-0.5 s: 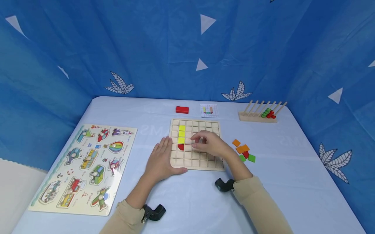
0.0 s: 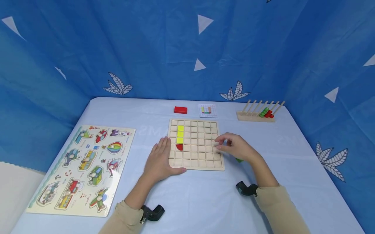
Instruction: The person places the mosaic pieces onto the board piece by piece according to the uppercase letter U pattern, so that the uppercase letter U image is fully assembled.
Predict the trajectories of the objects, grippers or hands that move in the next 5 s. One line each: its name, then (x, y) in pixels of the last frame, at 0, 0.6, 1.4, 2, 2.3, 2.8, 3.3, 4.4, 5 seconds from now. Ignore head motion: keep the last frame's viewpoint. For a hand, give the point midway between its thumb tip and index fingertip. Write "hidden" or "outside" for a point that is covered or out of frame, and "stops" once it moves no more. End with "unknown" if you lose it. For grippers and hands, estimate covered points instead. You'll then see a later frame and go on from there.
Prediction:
green square tile: (239, 160) (239, 160) (239, 158) (237, 156) (234, 151) (223, 147) (207, 145) (187, 144) (187, 146)
right hand: (217, 146) (237, 151) (238, 160) (237, 158) (234, 153) (222, 147) (207, 145) (185, 146) (185, 148)

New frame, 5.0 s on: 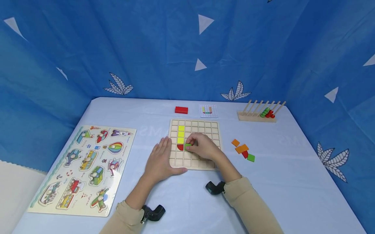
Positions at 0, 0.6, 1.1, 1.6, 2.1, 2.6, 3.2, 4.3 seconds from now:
right hand: (185, 148) (185, 149) (187, 150) (202, 145) (232, 146) (251, 151) (252, 155) (253, 156)

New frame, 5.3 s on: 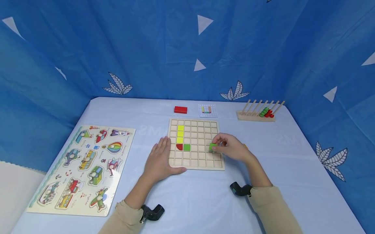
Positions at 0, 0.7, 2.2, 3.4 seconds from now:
green square tile: (212, 147) (197, 147) stops
right hand: (212, 147) (196, 148) (193, 150) (239, 151)

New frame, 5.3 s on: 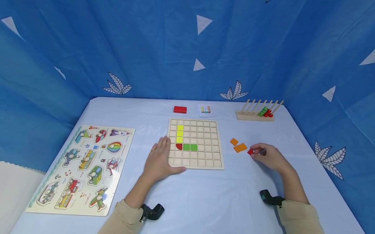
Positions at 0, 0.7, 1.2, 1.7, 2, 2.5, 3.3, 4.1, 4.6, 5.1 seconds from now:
red quarter-circle tile: (250, 151) (252, 150) (253, 151) (250, 148) (236, 145) (210, 146) (201, 144) (201, 145) stops
right hand: (252, 153) (252, 152) (253, 153) (249, 151) (234, 148) (208, 149) (198, 148) (197, 149) (198, 151) (210, 142)

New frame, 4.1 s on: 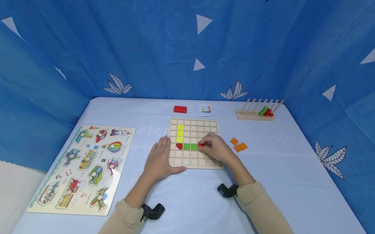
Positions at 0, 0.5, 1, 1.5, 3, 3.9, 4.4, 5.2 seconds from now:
orange square tile: (234, 141) (234, 141) hidden hidden (215, 138) (201, 140) stops
right hand: (198, 148) (198, 150) (210, 142) (232, 139) (214, 140) (200, 140) stops

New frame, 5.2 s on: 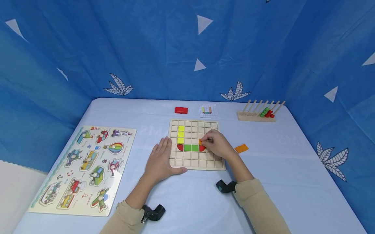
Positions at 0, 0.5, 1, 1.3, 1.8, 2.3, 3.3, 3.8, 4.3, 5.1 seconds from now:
orange square tile: (239, 150) (239, 150) (239, 150) (239, 150) (239, 149) (235, 145) (208, 133) (202, 134) stops
right hand: (201, 142) (214, 140) (236, 143) (239, 147) (239, 151) (236, 148) (206, 134) (201, 134) stops

